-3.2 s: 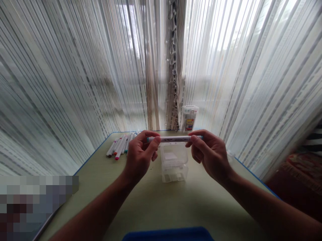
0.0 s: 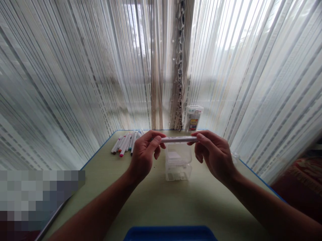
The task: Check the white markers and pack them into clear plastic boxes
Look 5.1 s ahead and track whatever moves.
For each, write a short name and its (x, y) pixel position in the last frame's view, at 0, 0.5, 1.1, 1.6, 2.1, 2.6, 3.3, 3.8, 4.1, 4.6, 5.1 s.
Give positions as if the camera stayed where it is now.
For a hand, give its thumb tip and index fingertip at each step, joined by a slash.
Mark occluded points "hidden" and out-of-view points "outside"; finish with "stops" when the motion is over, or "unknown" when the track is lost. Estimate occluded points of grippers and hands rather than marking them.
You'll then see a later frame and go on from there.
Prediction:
left hand: (162, 136)/(166, 138) (158, 134)/(165, 136) (167, 137)/(167, 138) (160, 133)/(165, 135) (170, 141)/(166, 138) (169, 139)/(165, 138) (161, 133)/(166, 129) (165, 135)/(167, 134) (172, 142)/(169, 137) (159, 131)/(165, 131) (167, 137)/(166, 136)
right hand: (198, 134)/(193, 137) (201, 132)/(193, 135) (194, 136)/(191, 137) (202, 130)/(193, 132) (192, 137)/(191, 135) (192, 138)/(191, 138) (202, 131)/(193, 133) (202, 131)/(194, 134) (194, 137)/(194, 137) (205, 130)/(194, 131) (201, 133)/(194, 134)

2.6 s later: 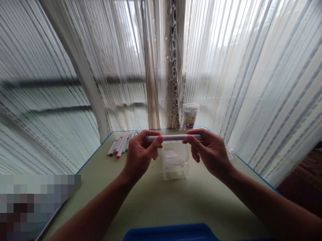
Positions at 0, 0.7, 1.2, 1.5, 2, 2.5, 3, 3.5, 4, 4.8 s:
left hand: (165, 139)/(161, 137) (156, 133)/(161, 129) (160, 134)/(163, 134) (168, 141)/(164, 137) (154, 131)/(161, 131) (162, 137)/(162, 136) (163, 137)/(162, 138) (154, 132)/(161, 133) (156, 135)/(160, 133) (157, 132)/(160, 131)
right hand: (188, 136)/(187, 136) (197, 129)/(189, 131) (197, 129)/(189, 132) (189, 136)/(190, 135) (200, 128)/(189, 129) (196, 131)/(189, 132) (191, 135)/(188, 136) (198, 130)/(187, 128) (198, 126)/(189, 127) (196, 129)/(187, 128)

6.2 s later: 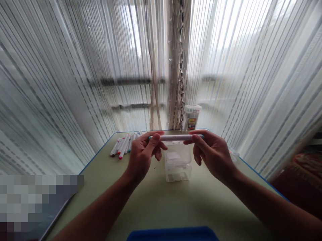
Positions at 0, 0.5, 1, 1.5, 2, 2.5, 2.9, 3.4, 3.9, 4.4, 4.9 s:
white marker with teal ends: (177, 138) (175, 136) (177, 137) (178, 137) (181, 129) (181, 138) stops
left hand: (160, 134)/(164, 133) (151, 129)/(162, 132) (165, 139)/(162, 136) (163, 136)/(165, 137) (160, 122)/(165, 124) (162, 138)/(165, 140) stops
right hand: (193, 135)/(189, 134) (199, 130)/(189, 133) (192, 136)/(191, 135) (200, 129)/(191, 133) (208, 125)/(192, 129) (207, 128)/(194, 133) (201, 131)/(194, 133) (195, 136)/(194, 137) (198, 133)/(194, 135) (196, 137)/(194, 135) (197, 138)/(195, 136)

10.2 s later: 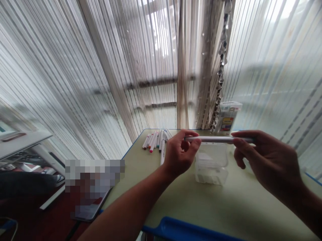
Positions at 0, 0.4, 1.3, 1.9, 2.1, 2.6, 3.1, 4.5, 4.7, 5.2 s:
left hand: (201, 140)/(198, 139) (201, 141)/(198, 140) (200, 140)/(198, 139) (201, 140)/(198, 140) (201, 141)/(198, 140) (201, 139)/(198, 140) (198, 138)/(196, 136) (198, 137)/(197, 136) stops
right hand: (231, 140)/(232, 138) (232, 140)/(231, 138) (231, 140)/(231, 138) (232, 140)/(232, 139) (232, 140)/(232, 138) (230, 141)/(232, 137) (235, 137)/(231, 137) (230, 139)/(229, 137) (234, 136)/(229, 136) (240, 135)/(232, 135)

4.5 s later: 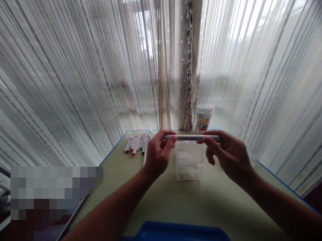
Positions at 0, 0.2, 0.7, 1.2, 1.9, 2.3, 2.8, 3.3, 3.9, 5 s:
left hand: (177, 137)/(177, 136) (173, 135)/(175, 135) (175, 136)/(175, 137) (176, 135)/(176, 136) (172, 133)/(172, 135) (172, 136)/(174, 135) (171, 135)/(172, 134) (172, 135)/(170, 135) (180, 147)/(179, 140) (166, 134)/(167, 134)
right hand: (203, 138)/(203, 137) (206, 136)/(203, 136) (210, 134)/(206, 134) (211, 134)/(205, 136) (209, 135)/(206, 135) (210, 134)/(206, 135) (206, 137)/(206, 133) (204, 138)/(205, 134) (203, 143)/(198, 137) (206, 144)/(203, 138)

